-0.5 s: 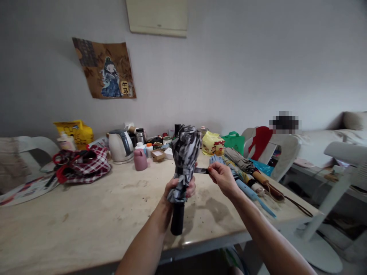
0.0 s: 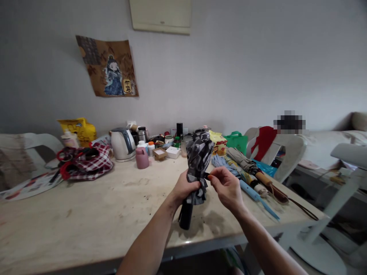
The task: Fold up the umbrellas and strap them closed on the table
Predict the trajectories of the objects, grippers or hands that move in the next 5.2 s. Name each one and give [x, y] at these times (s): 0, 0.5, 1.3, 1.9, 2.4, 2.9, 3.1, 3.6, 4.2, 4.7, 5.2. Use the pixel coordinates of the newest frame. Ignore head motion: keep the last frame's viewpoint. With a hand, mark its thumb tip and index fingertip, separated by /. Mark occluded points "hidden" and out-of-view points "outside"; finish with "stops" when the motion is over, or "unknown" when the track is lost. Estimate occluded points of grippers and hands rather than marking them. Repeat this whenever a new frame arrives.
grey camouflage umbrella: [196, 172] [195, 170] [196, 168] [195, 173] [196, 174] [189, 173] [189, 175] [199, 175] [198, 173] [198, 172] [199, 169]
left hand: [202, 184]/[199, 177] [199, 184]/[199, 179] [202, 181]/[196, 172] [201, 183]/[200, 178] [202, 184]/[202, 179] [180, 179]/[194, 182] [178, 171]/[194, 184] [208, 190]/[203, 174] [204, 189]/[199, 176] [203, 188]/[199, 178] [203, 184]/[195, 178]
right hand: [209, 175]/[212, 177] [212, 175]/[219, 177] [201, 175]/[204, 177] [201, 172]/[209, 171] [204, 173]/[211, 172] [221, 176]/[229, 174] [222, 178]/[228, 177] [207, 178]/[210, 179] [200, 178]/[206, 178] [204, 179]/[211, 179] [198, 180]/[200, 179]

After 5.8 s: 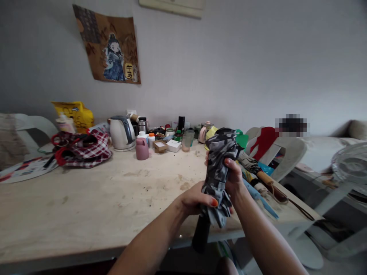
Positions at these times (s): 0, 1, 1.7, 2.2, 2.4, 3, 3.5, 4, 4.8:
grey camouflage umbrella: [216, 181] [213, 172] [223, 168] [221, 164] [220, 167] [218, 174] [209, 175] [239, 161] [239, 166]
left hand: [218, 205]/[222, 198] [216, 198]/[216, 191] [212, 204]/[222, 205] [219, 182]/[212, 173] [218, 179]/[213, 182] [220, 194]/[211, 184] [221, 197]/[216, 187] [221, 201]/[219, 191] [209, 199]/[208, 198]
right hand: [221, 158]/[214, 155] [223, 166]/[210, 159] [225, 169]/[216, 166] [215, 157]/[221, 154] [216, 161]/[216, 157] [226, 144]/[232, 142] [210, 178]/[210, 174] [245, 170]/[240, 160] [212, 194]/[207, 193]

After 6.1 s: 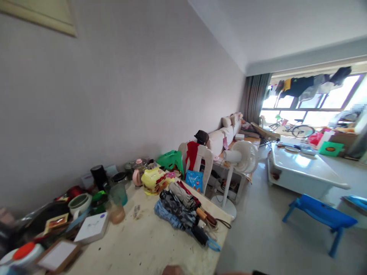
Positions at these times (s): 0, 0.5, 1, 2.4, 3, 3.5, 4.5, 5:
grey camouflage umbrella: [181, 213] [181, 213] [181, 213] [180, 217] [167, 227] stops
light blue umbrella: [172, 218] [172, 218] [172, 218] [172, 232] [147, 241] [140, 250] outside [160, 265]

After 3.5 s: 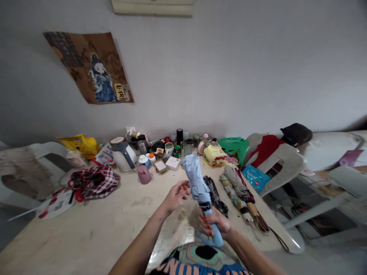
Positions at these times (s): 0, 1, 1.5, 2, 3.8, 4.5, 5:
grey camouflage umbrella: [214, 195] [214, 195] [214, 195] [214, 195] [215, 197] [185, 193] [183, 211]
light blue umbrella: [200, 191] [187, 217] [216, 209] [268, 194] hidden [114, 213] [114, 213]
left hand: [187, 187]/[188, 186] [174, 180]/[173, 189] [111, 173]/[112, 174] [177, 208]/[181, 212] unknown
right hand: [205, 221]/[202, 217] [213, 220]/[210, 215] unknown

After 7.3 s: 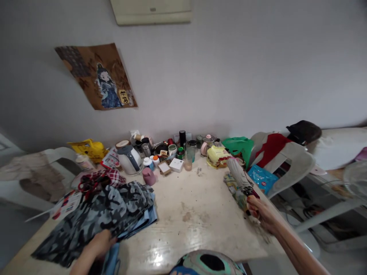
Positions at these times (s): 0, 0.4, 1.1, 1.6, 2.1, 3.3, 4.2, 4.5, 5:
beige umbrella with wooden handle: hidden [209, 174] [198, 202] [284, 159] [289, 167] [75, 205] [128, 193] stops
maroon umbrella: [254, 195] [254, 195] [254, 195] [254, 195] [254, 195] [254, 195] [247, 178] [235, 177] [209, 174]

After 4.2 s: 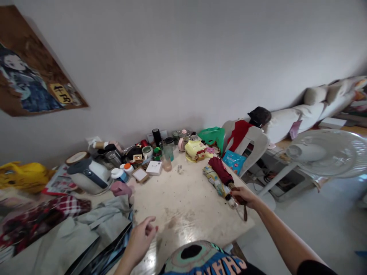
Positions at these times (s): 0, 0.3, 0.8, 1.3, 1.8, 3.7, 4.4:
maroon umbrella: [224, 175] [213, 179] [183, 188] [199, 146] [281, 179] [111, 231] [110, 232]
yellow floral umbrella: [217, 183] [217, 183] [217, 183] [217, 183] [217, 183] [217, 179] [195, 183]
left hand: [154, 225]/[155, 220] [177, 223]/[177, 219] [188, 192]/[183, 205] [183, 222]/[191, 217] [174, 212]/[179, 216] [111, 264]/[102, 272] [171, 186]/[171, 196]

